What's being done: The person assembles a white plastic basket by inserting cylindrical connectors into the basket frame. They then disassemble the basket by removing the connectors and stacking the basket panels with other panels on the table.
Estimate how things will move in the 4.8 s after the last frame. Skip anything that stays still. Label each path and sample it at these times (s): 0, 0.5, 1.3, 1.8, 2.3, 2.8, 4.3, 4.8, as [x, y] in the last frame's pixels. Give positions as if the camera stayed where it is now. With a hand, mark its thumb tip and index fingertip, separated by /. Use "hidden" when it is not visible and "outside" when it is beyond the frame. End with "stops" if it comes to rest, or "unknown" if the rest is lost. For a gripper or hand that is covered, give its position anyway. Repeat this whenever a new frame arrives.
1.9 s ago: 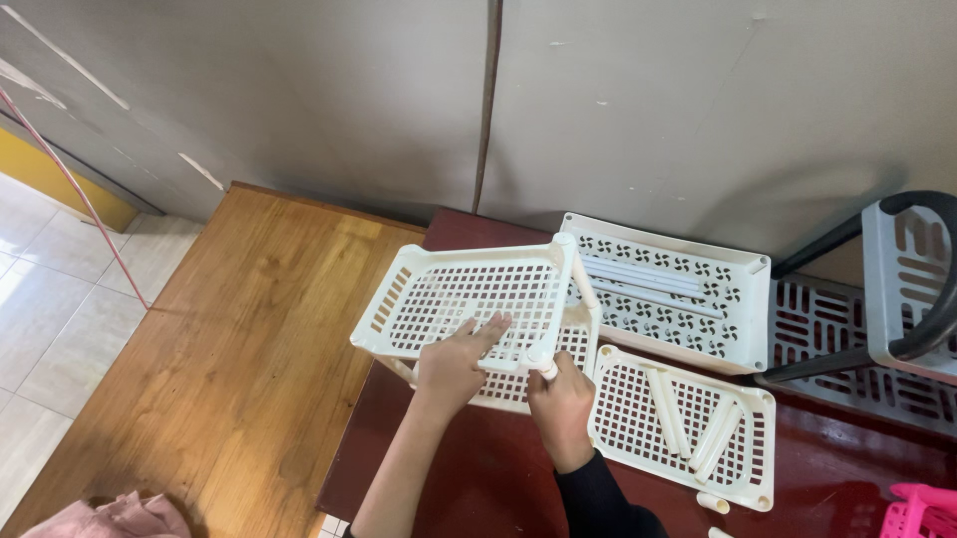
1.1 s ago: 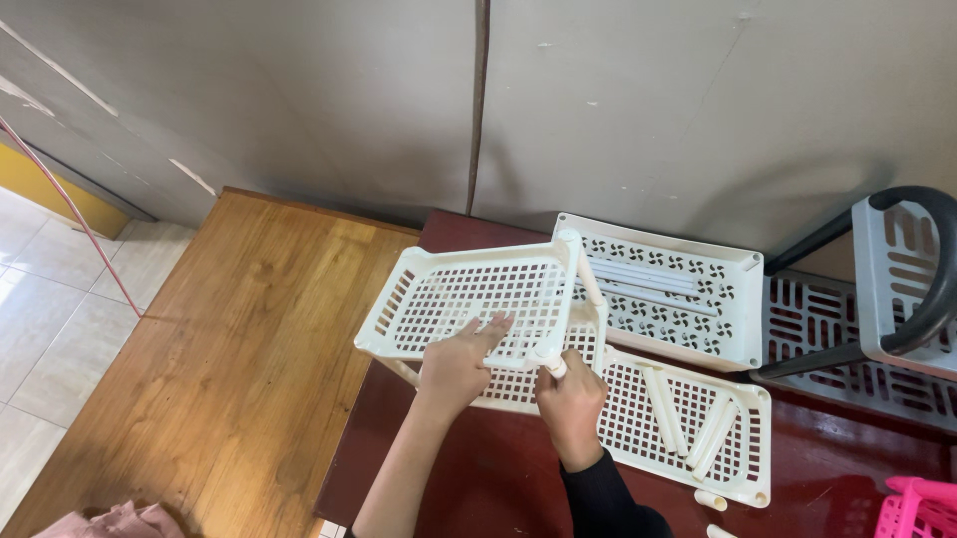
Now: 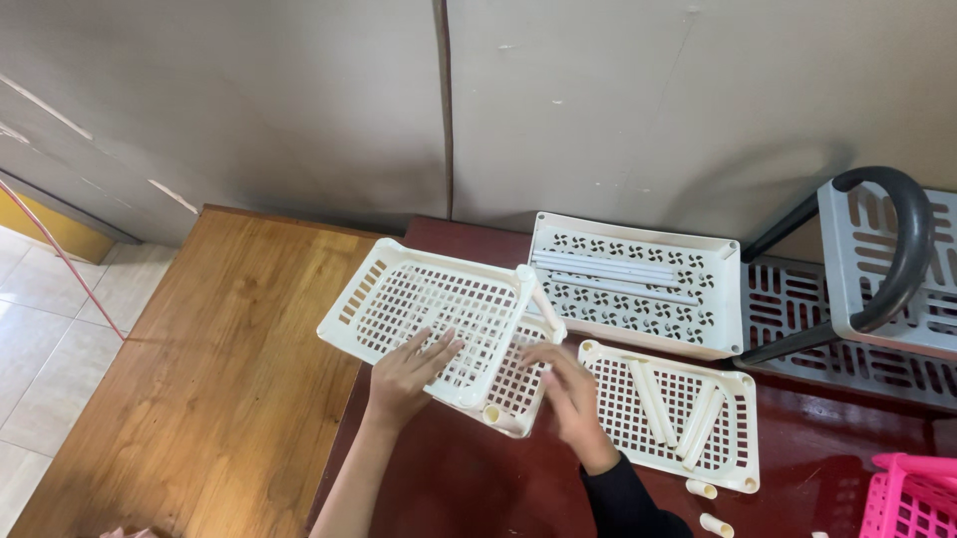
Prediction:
white lattice basket tray: [431, 320] [441, 328] [436, 316] [430, 320] [428, 313] [430, 318] [404, 329] [446, 308]
white lattice tray with four posts: [478, 368] [480, 380] [463, 378] [463, 388] [457, 384] [458, 385] [449, 395] [476, 384]
left hand: [447, 359]/[457, 340] [421, 364]/[434, 344] [517, 384]/[499, 338] [498, 352]/[465, 359] [488, 353]/[460, 344] [491, 360]/[450, 364] [497, 361]/[446, 380] [523, 371]/[464, 374]
right hand: [532, 368]/[531, 344] [513, 370]/[507, 357] [496, 381]/[494, 380] [483, 373]/[486, 372] [470, 371]/[476, 379] [469, 387]/[470, 402] [485, 379]/[486, 365] [488, 404]/[481, 401]

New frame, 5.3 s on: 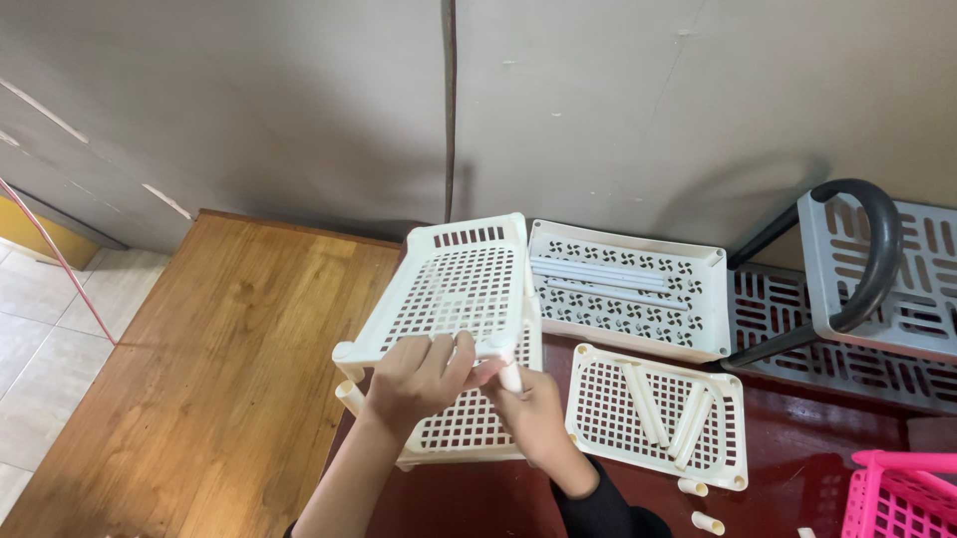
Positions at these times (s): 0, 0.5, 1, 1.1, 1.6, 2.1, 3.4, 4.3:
white lattice basket tray: [449, 299] [464, 295] [485, 278] [489, 270] [480, 240] [501, 257] [502, 253] [519, 302]
white lattice tray with four posts: [474, 380] [489, 377] [534, 353] [539, 343] [547, 302] [558, 310] [567, 306] [537, 322]
left hand: [499, 361]/[460, 336] [461, 356]/[461, 331] [487, 369]/[506, 318] [491, 362]/[506, 333] [500, 353]/[523, 295] [494, 368]/[533, 325] [493, 365]/[517, 325] [432, 350]/[454, 334]
right hand: [494, 384]/[485, 391] [489, 386]/[493, 406] [509, 381]/[511, 382] [516, 378]/[519, 371] [515, 353]/[537, 335] [515, 390]/[521, 394] [508, 391]/[511, 385] [622, 327]/[690, 276]

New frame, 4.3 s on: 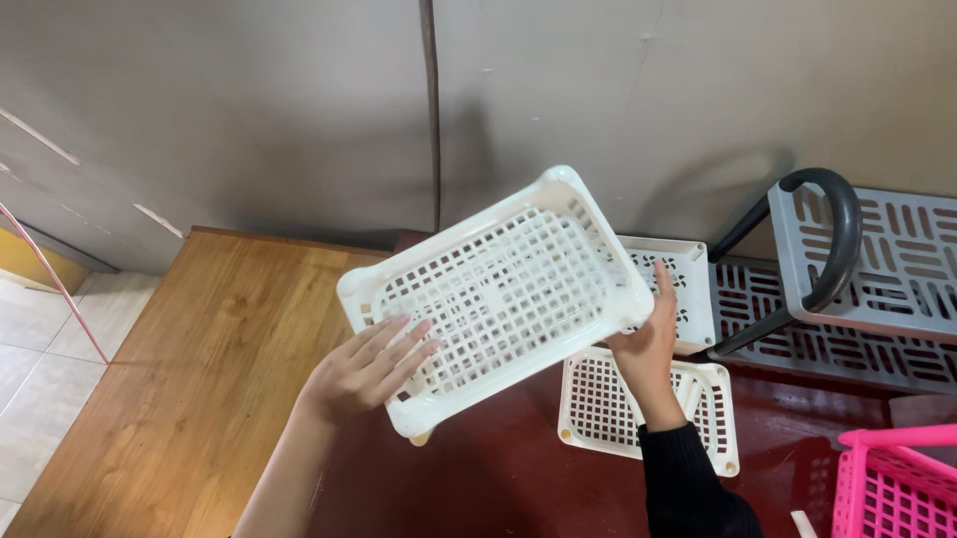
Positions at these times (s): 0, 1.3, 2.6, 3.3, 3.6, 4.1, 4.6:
white lattice basket tray: [493, 303] [454, 334] [452, 313] [432, 293] [432, 303] [443, 311] [457, 319]
white lattice tray with four posts: [511, 321] [483, 402] [470, 384] [463, 344] [454, 352] [463, 355] [471, 365]
left hand: [412, 353]/[432, 337] [486, 383]/[536, 348] [483, 360]/[540, 337] [438, 340]/[452, 310] [404, 349]/[411, 320] [396, 357]/[403, 327] [336, 362]/[336, 336]
right hand: [597, 324]/[657, 271] [542, 391]/[544, 378] [539, 376]/[544, 364] [445, 397]/[443, 383] [441, 406]/[438, 390] [445, 411]/[441, 399] [453, 411]/[450, 407]

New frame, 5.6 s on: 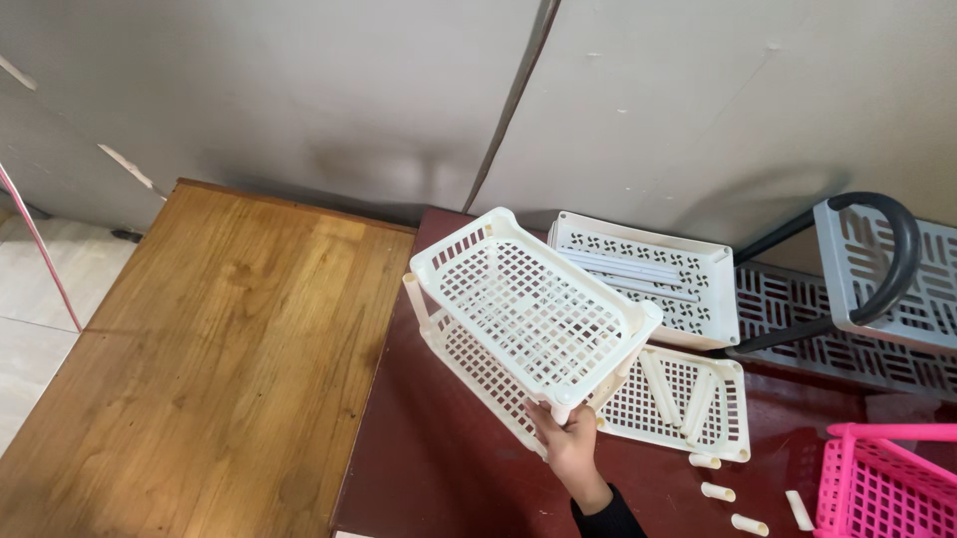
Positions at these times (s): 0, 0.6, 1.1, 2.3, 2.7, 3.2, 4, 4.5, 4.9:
white lattice basket tray: [532, 314] [529, 317] [506, 318] [462, 284] [452, 292] [465, 271] [468, 275] [454, 274] [465, 272]
white lattice tray with four posts: [520, 371] [515, 377] [505, 375] [521, 317] [520, 311] [526, 304] [527, 314] [495, 338] [511, 317]
left hand: [143, 480]/[121, 474] [169, 466]/[141, 460] [182, 458]/[141, 456] [518, 349]/[531, 312] [507, 353]/[519, 329] [512, 335]/[529, 311] [496, 340]/[529, 313] [480, 339]/[518, 308] [499, 343]/[531, 309]
right hand: [531, 405]/[531, 406] [527, 411]/[534, 431] [511, 413]/[508, 419] [520, 367]/[531, 364] [515, 392]/[510, 387] [515, 357]/[517, 345] [513, 361]/[514, 347] [492, 368]/[501, 373] [508, 353]/[515, 341]

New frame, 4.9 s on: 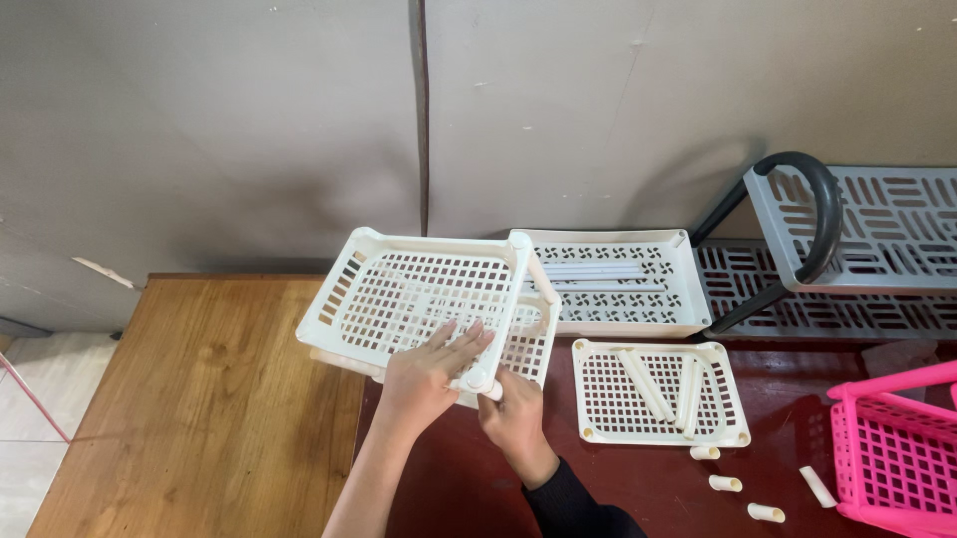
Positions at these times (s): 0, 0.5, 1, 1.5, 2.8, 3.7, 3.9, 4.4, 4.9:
white lattice basket tray: [420, 308] [417, 315] [408, 328] [413, 325] [452, 334] [468, 323] [464, 340] [438, 378] [419, 263]
white lattice tray with four posts: [477, 344] [464, 378] [502, 385] [489, 362] [535, 399] [511, 501] [521, 458] [537, 427] [540, 507]
left hand: [468, 372]/[489, 333] [456, 373]/[489, 338] [463, 364]/[479, 326] [447, 385]/[467, 365] [492, 405]/[511, 357] [491, 437]/[521, 416] [498, 421]/[526, 392] [490, 444]/[514, 387] [455, 372]/[477, 374]
right hand: [480, 380]/[484, 367] [493, 406]/[495, 406] [501, 368]/[513, 389] [541, 350]/[590, 306] [516, 396]/[522, 392] [521, 442]/[510, 429] [531, 411]/[535, 408] [536, 401]/[536, 394] [568, 416]/[588, 442]

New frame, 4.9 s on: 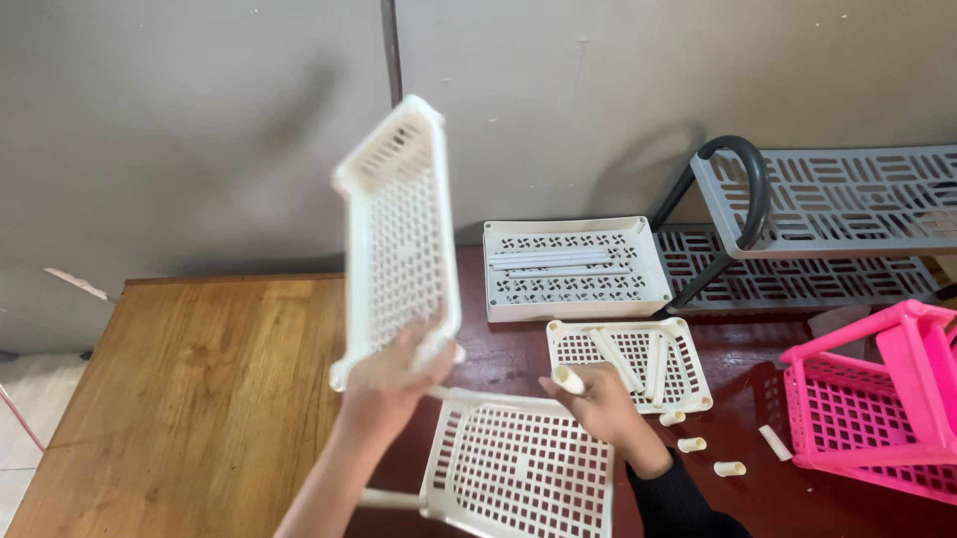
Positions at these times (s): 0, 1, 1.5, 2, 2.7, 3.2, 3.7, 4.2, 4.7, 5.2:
white lattice basket tray: [398, 247] [427, 335] [424, 340] [417, 344] stops
white lattice tray with four posts: [520, 468] [604, 382] [574, 380] [525, 367] [490, 355] [491, 359] [497, 354] [499, 360] stops
left hand: [434, 341]/[454, 339] [443, 399]/[463, 379] [452, 423]/[449, 398] [447, 413]/[443, 392] [444, 412]/[439, 393] [429, 417]/[439, 393] [436, 396]/[437, 378] [540, 454]/[537, 416] [521, 458]/[509, 422] [518, 460]/[507, 425]
right hand: [542, 383]/[561, 406] [690, 367]/[698, 405] [659, 370]/[662, 406] [606, 392]/[599, 410] [524, 422]/[528, 436] [527, 430]/[530, 443] [533, 428]/[540, 436] [539, 432]/[543, 439] [535, 437]/[550, 449] [535, 437]/[549, 449]

